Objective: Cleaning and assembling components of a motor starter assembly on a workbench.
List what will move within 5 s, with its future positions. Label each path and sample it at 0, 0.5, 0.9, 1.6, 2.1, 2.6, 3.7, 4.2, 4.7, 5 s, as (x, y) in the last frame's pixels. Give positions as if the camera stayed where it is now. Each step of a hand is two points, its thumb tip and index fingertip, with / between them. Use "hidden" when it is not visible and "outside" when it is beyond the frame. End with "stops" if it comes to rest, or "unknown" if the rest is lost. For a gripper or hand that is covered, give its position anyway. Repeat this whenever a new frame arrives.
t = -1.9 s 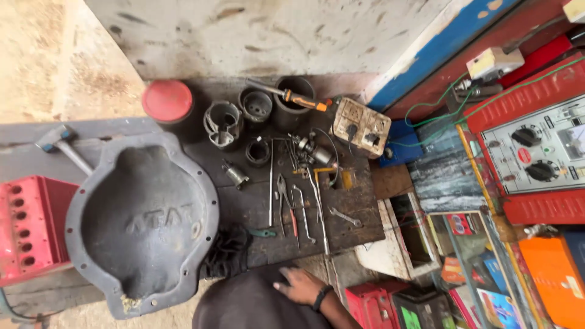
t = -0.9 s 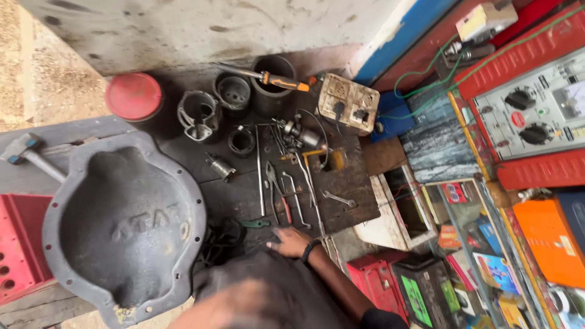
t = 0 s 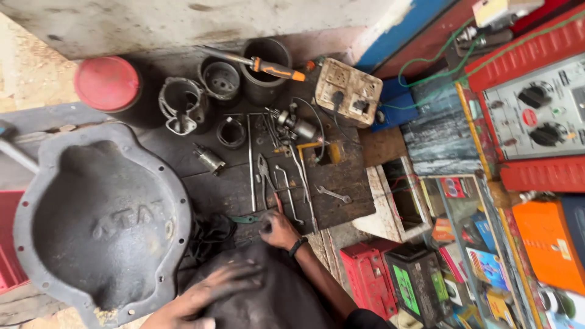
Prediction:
small metal solenoid plunger: (210, 160) (210, 160) (210, 160) (210, 160) (210, 160) (210, 160) (253, 210) (132, 240) (114, 234) (120, 226)
black cylindrical solenoid housing: (231, 133) (231, 133) (231, 133) (231, 133) (231, 133) (231, 133) (238, 144) (162, 209) (134, 212) (157, 220)
black rag: (209, 238) (209, 238) (209, 238) (209, 238) (219, 245) (270, 272) hidden (234, 242) stops
left hand: (218, 311)/(251, 276) (264, 254)/(266, 249) (210, 126)/(167, 102) (260, 220)/(219, 191) (225, 254)/(205, 234) (273, 270)/(268, 262) (267, 219)/(238, 203) (148, 252)/(127, 256) (140, 238)/(104, 243) (131, 221)/(105, 219)
right hand: (260, 232)/(262, 220) (253, 234)/(256, 221) (260, 226)/(258, 214) (276, 211)/(283, 188) (274, 209)/(270, 190) (266, 229)/(263, 223) (234, 161)/(242, 128) (149, 234)/(141, 187) (141, 222)/(112, 196) (300, 141)/(298, 126)

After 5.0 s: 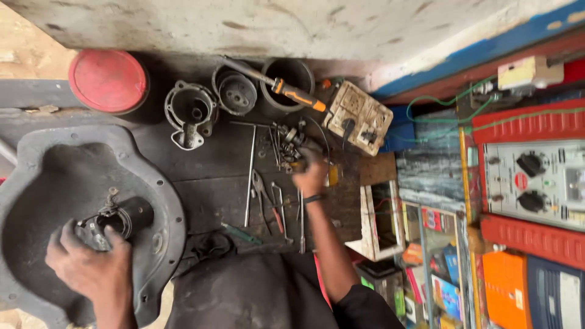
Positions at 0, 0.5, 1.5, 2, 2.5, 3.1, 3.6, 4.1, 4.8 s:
small metal solenoid plunger: (91, 237) (123, 252) (123, 252) (123, 252) (123, 252) (123, 252) (123, 252) (123, 252) hidden
starter motor armature: (306, 146) (304, 141) (285, 240) (76, 308) (49, 272) (87, 261) stops
bunch of long bolts and small parts: (278, 149) (278, 149) (278, 149) (278, 149) (278, 149) (281, 151) (281, 139) (286, 144) (106, 255)
left hand: (105, 235)/(75, 232) (280, 200)/(274, 184) (224, 248)/(216, 247) (50, 310)/(47, 320) (64, 289)/(51, 282) (267, 229)/(263, 217) (242, 219)/(237, 213) (243, 209)/(243, 210) (242, 236)/(240, 225)
right hand: (296, 163)/(296, 148) (306, 161)/(313, 143) (288, 264)/(281, 240) outside/(89, 317) (101, 310)/(95, 290) (272, 164)/(286, 135) (277, 143)/(282, 124) (290, 136)/(286, 134) (101, 275)/(107, 263)

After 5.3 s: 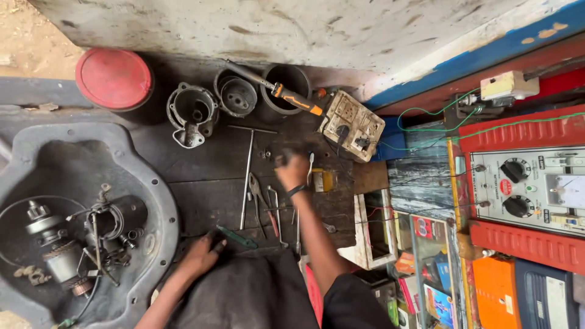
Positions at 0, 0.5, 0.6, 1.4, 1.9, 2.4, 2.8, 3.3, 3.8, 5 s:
small brass-coloured round cap: hidden hidden hidden (292, 154) (203, 179) hidden hidden hidden hidden outside
left hand: (223, 244)/(218, 234) (258, 185)/(248, 180) (268, 173)/(261, 158) (283, 172)/(283, 169) (243, 156)/(243, 155) (256, 172)/(251, 163) (257, 170)/(257, 167) (250, 172)/(255, 172) (268, 180)/(260, 178) (99, 266)/(102, 260)
right hand: (276, 160)/(278, 153) (293, 165)/(290, 154) (294, 166)/(290, 155) (299, 153)/(289, 149) (203, 184)/(200, 175) (274, 164)/(274, 152) (280, 165)/(277, 156) (283, 161)/(284, 157) (275, 163)/(280, 162) (262, 177)/(274, 172)

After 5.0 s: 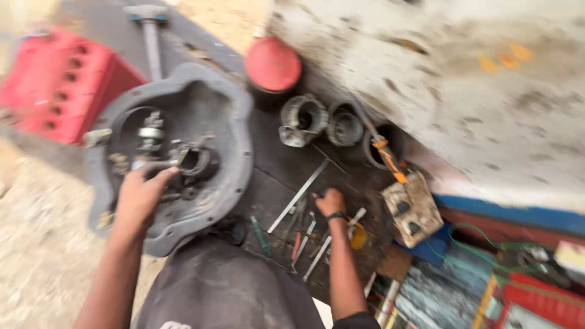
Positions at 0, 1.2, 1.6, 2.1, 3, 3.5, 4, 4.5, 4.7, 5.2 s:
black rag: (229, 231) (229, 231) (229, 231) (229, 231) hidden hidden (225, 232) (216, 200) (229, 196) (234, 188)
green utility knife: (261, 237) (261, 237) (261, 237) (261, 237) (261, 237) (261, 237) (261, 237) (298, 226) (344, 244) (339, 263)
red-handled pliers: (297, 228) (297, 228) (297, 228) (321, 198) (324, 195) stops
silver T-handle wrench: (300, 194) (300, 194) (300, 194) (318, 175) (313, 201) (316, 191) stops
round metal end cap: (345, 127) (345, 127) (345, 127) (345, 127) (348, 116) (258, 132) (171, 146) (171, 146) (171, 146) hidden
offset ring spanner: (306, 239) (306, 239) (306, 239) (338, 211) stops
left hand: (171, 171)/(172, 169) (264, 187)/(259, 171) (287, 150)/(272, 145) (298, 215)/(294, 193) (307, 213)/(310, 199) (272, 200)/(271, 191) (228, 219)/(210, 203) (212, 213)/(209, 190) (234, 212)/(226, 187) (245, 179)/(236, 166)
right hand: (311, 194)/(323, 197) (293, 247)/(296, 241) (285, 250)/(307, 247) (317, 224)/(322, 224) (333, 139)/(343, 123) (266, 158)/(274, 145) (255, 188)/(256, 184) (290, 237)/(298, 236) (332, 249)/(338, 251) (332, 271)/(338, 272)

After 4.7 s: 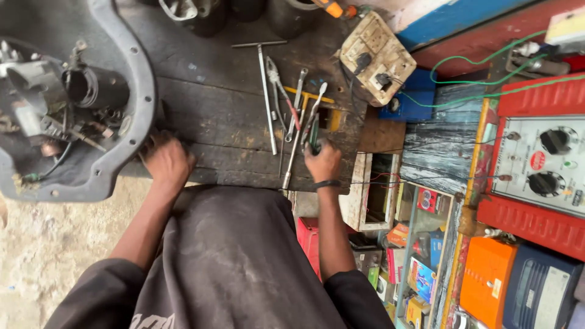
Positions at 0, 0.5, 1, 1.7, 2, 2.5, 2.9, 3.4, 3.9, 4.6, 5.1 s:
black rag: (166, 137) (172, 128) (159, 135) (159, 135) (159, 135) (159, 135) (159, 135) (159, 135) (159, 135) (225, 169) (265, 88)
green utility knife: (314, 134) (321, 157) stops
red-handled pliers: (279, 90) (279, 90) (279, 90) (284, 86) (280, 74) (282, 89) (305, 90) stops
silver T-handle wrench: (266, 96) (266, 96) (266, 96) (270, 73) (267, 67) (271, 98) (290, 94) (292, 103) (297, 90) stops
left hand: (188, 153)/(163, 131) (183, 116)/(166, 106) (290, 155)/(286, 150) (304, 111)/(284, 79) (310, 121)/(295, 81) (284, 135)/(271, 81) (293, 138)/(307, 86) (295, 134)/(294, 89) (251, 163)/(247, 155) (205, 176)/(204, 163) (59, 196)/(75, 177)
right hand: (304, 145)/(312, 145) (319, 169)/(326, 168) (288, 169)/(296, 155) (315, 163)/(332, 147) (309, 131)/(335, 111) (346, 162)/(348, 160) (331, 170)/(339, 167) (333, 162)/(337, 159) (291, 175)/(293, 160) (254, 178)/(255, 166) (265, 106)/(264, 84)

